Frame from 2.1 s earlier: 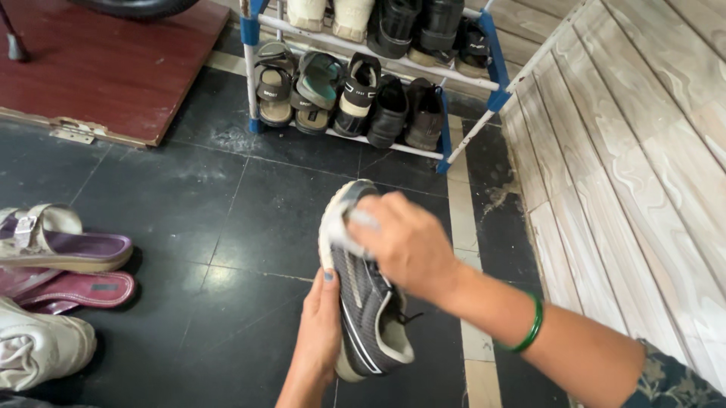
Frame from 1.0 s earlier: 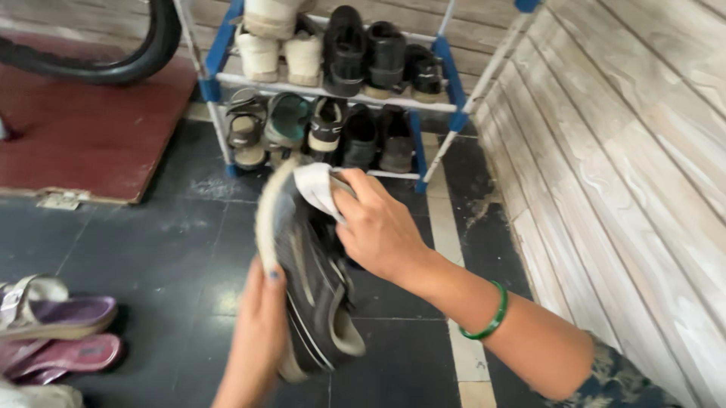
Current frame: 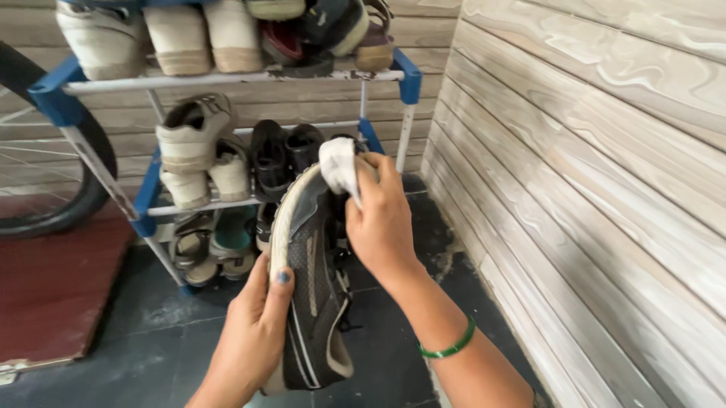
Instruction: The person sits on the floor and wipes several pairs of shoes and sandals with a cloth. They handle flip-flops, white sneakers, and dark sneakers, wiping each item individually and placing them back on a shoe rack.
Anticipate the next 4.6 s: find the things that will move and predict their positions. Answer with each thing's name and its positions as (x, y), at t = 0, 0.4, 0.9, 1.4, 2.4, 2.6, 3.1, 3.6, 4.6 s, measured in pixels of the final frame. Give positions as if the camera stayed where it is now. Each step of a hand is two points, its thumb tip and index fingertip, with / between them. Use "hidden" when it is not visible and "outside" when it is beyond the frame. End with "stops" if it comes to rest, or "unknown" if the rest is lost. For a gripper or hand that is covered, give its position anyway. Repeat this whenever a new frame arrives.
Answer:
dark grey sneaker with white sole: (311, 278) (293, 295) (284, 343) (253, 373) (217, 353) (234, 361) (189, 327) (192, 338) (199, 345)
white and grey checked cloth: (340, 165) (274, 292) (283, 262) (333, 210) (293, 274) (256, 270) (245, 393) (271, 379) (286, 331)
left hand: (285, 271)/(282, 247) (269, 290)/(271, 264) (265, 329)/(251, 292) (205, 354)/(247, 326) (152, 350)/(212, 329) (177, 360)/(223, 326) (131, 345)/(165, 308) (155, 358)/(160, 312) (170, 348)/(177, 321)
right hand: (357, 193)/(345, 157) (300, 302)/(272, 286) (314, 281)/(285, 256) (357, 232)/(336, 203) (326, 285)/(296, 274) (298, 300)/(263, 284) (281, 398)/(249, 382) (257, 389)/(259, 359) (303, 340)/(272, 315)

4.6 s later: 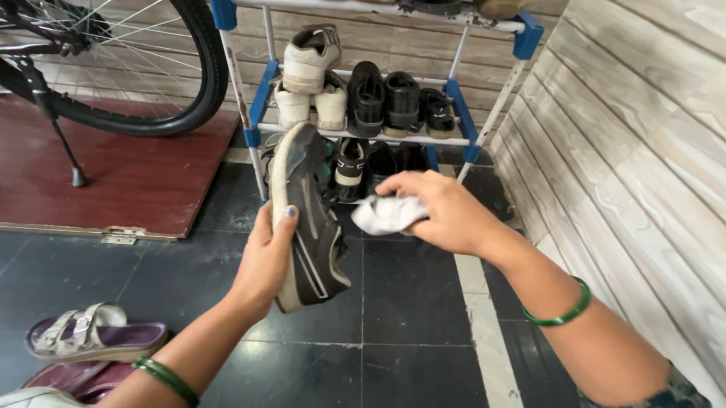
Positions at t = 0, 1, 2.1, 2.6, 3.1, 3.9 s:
dark grey sneaker with white sole: (306, 218) (323, 229) (309, 231) (286, 213) (358, 178) (361, 110)
white and grey checked cloth: (388, 214) (371, 206) (359, 225) (352, 283) (389, 244) (369, 172)
left hand: (291, 209)/(287, 198) (297, 213)/(313, 207) (266, 221)/(297, 219) (248, 215)/(261, 201) (373, 228)/(335, 201) (341, 138)/(339, 134)
right hand: (400, 225)/(380, 198) (410, 218)/(378, 201) (376, 248)/(361, 216) (355, 282)/(334, 224) (392, 237)/(385, 210) (381, 177)/(375, 142)

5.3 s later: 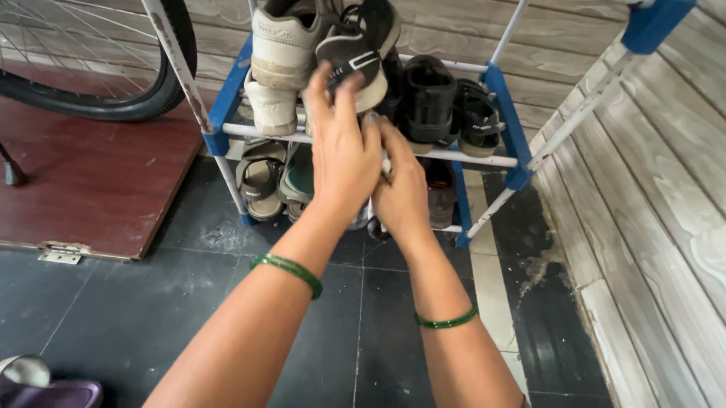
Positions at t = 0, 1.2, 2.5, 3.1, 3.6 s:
white and grey checked cloth: (374, 181) (343, 217) (347, 197) (338, 165) (339, 163)
left hand: (368, 112)/(356, 63) (338, 134)/(343, 95) (282, 90)/(282, 33) (285, 69)/(286, 33) (287, 86)/(280, 35)
right hand: (372, 165)/(378, 117) (343, 180)/(356, 116) (366, 208)/(357, 144) (350, 155)/(344, 100) (356, 147)/(356, 84)

